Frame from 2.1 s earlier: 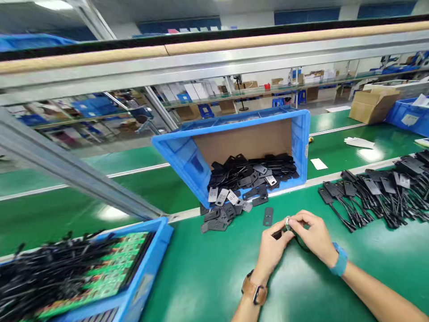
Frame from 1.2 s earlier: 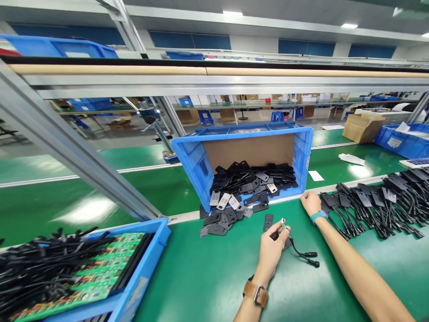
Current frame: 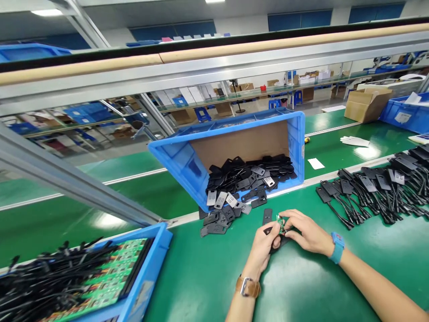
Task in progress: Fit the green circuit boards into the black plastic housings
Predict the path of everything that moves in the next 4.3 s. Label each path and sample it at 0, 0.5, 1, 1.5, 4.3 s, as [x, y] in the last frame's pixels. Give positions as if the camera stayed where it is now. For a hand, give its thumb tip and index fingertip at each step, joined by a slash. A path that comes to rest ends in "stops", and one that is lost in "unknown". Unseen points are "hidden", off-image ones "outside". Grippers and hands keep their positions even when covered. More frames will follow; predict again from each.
flat black housing cover: [271, 236] [272, 240] [262, 244] stops
left hand: [281, 224]/[285, 232] [267, 217]/[277, 223] [241, 220]/[240, 217] [235, 225]/[231, 221] outside
right hand: [288, 233]/[287, 234] [286, 238]/[282, 241] [286, 235]/[285, 237] [286, 242]/[285, 243] unknown

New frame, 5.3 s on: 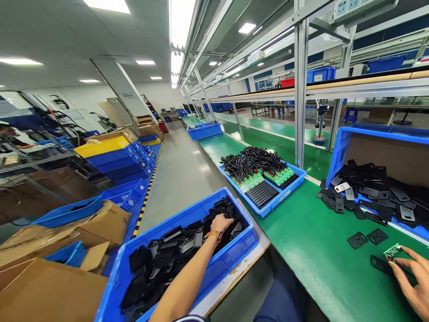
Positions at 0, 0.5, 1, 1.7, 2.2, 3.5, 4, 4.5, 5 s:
small green circuit board with two black cables: [393, 252] [394, 248] [395, 247] [391, 245] [392, 243] [404, 239] [388, 242] [388, 242] [386, 236]
bunch of black housing shells: [227, 224] [214, 213] [254, 208] [316, 201] [306, 202] stops
left hand: [233, 218]/[227, 217] [222, 214]/[218, 217] unknown
right hand: [390, 269]/[393, 261] [394, 265]/[396, 260] [393, 260]/[394, 258] [393, 257]/[390, 257] [395, 256]/[392, 256] [404, 251]/[401, 248] [392, 254]/[384, 251] [390, 253]/[382, 251] [388, 253]/[382, 244]

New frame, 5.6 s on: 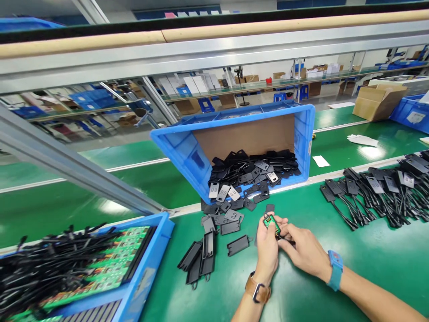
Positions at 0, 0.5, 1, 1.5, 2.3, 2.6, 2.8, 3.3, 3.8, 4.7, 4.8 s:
small green circuit board with two black cables: [271, 224] [270, 226] [271, 229] [274, 227] [277, 222] [260, 221] [269, 221] [276, 225] hidden hidden hidden
black housing shell with loop: [272, 226] [270, 228] [272, 230] [275, 228] [278, 223] [261, 223] [269, 223] [275, 227] [283, 233] stops
flat black housing cover: hidden hidden hidden hidden hidden [286, 232] [288, 224] [282, 225] [285, 233] [284, 230] [283, 230]
left hand: [275, 220]/[273, 216] [272, 223]/[270, 217] [273, 226]/[272, 221] [277, 225]/[275, 217] [277, 219]/[280, 214] [263, 216]/[263, 212] [266, 216]/[270, 214] [273, 220]/[275, 219] [281, 222]/[282, 218] [286, 226]/[286, 216] [286, 225]/[286, 217]
right hand: [282, 241]/[281, 241] [279, 238]/[284, 249] [278, 240]/[286, 249] [279, 236]/[279, 240] [283, 226]/[286, 237] [288, 237]/[287, 228] [292, 227]/[292, 225] [285, 235]/[283, 235] [286, 244]/[282, 234] [286, 244]/[285, 242] [285, 246]/[285, 242]

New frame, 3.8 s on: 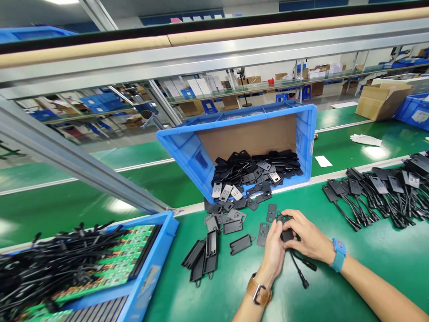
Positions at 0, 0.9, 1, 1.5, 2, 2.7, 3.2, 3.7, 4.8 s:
black housing shell with loop: [286, 233] [286, 230] [285, 230] [288, 232] [287, 232] [287, 231] [289, 230] [291, 229] [320, 199]
flat black housing cover: [287, 233] [286, 229] [286, 229] [289, 232] [288, 232] [287, 230] [289, 229] [291, 228] [320, 199]
left hand: [283, 221]/[284, 217] [288, 225]/[288, 216] [288, 224]/[288, 216] [289, 224]/[294, 219] [286, 223]/[288, 214] [293, 226]/[293, 216] [294, 228]/[296, 219] [298, 230]/[298, 218] [250, 226]/[254, 214]
right hand: [288, 243]/[284, 234] [288, 244]/[288, 241] [287, 245]/[287, 242] [290, 220]/[285, 217] [287, 245]/[279, 219] [293, 242]/[279, 220] [293, 217]/[285, 214] [294, 216]/[286, 221] [322, 196]/[328, 188]

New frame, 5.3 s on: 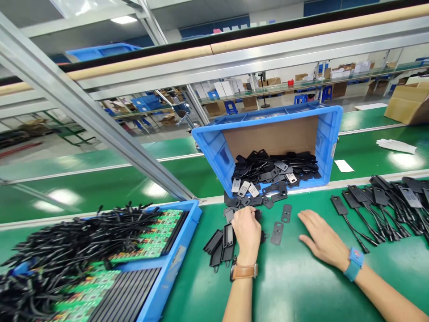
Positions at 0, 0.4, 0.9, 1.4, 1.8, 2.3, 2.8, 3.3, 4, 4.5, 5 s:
black housing shell with loop: [255, 216] [298, 230] [299, 241] [305, 263] [311, 264] [336, 283] stops
green circuit board panel with black cables: hidden hidden hidden hidden [156, 236] [152, 216] [305, 220] [296, 213] [298, 219] stops
left hand: [252, 214]/[256, 213] [292, 226]/[291, 213] [298, 241]/[306, 227] [259, 218]/[258, 207] [164, 225]/[160, 220] [135, 213]/[131, 214] [284, 222]/[278, 220] [294, 213]/[292, 213] [290, 211]/[293, 213] [286, 208]/[290, 212] [292, 213]/[295, 214]
right hand: [304, 235]/[298, 215] [300, 240]/[293, 223] [305, 240]/[301, 239] [303, 240]/[307, 244] [304, 235]/[301, 223] [302, 237]/[297, 228] [306, 236]/[295, 229] [314, 209]/[310, 217] [316, 209]/[311, 219] [316, 210]/[312, 220] [316, 210]/[314, 221]

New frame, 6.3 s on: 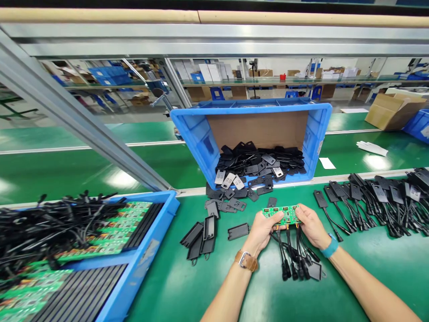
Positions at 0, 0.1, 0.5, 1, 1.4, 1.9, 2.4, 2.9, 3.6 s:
green circuit board panel with black cables: [282, 216] [281, 217] [281, 215] [285, 216] [287, 216] [287, 220] [290, 212] stops
left hand: [286, 213]/[286, 211] [286, 213]/[286, 211] [285, 213]/[284, 213] [288, 214]/[287, 216] [281, 209]/[282, 219] [275, 208]/[279, 224] [292, 215]/[295, 209] [295, 219]/[294, 208] [295, 219]/[293, 208]
right hand: [296, 209]/[292, 215] [297, 208]/[290, 214] [292, 213]/[288, 210] [294, 209]/[291, 214] [286, 219]/[287, 223] [286, 219]/[288, 228] [291, 214]/[289, 208] [294, 212]/[292, 212] [295, 210]/[293, 215]

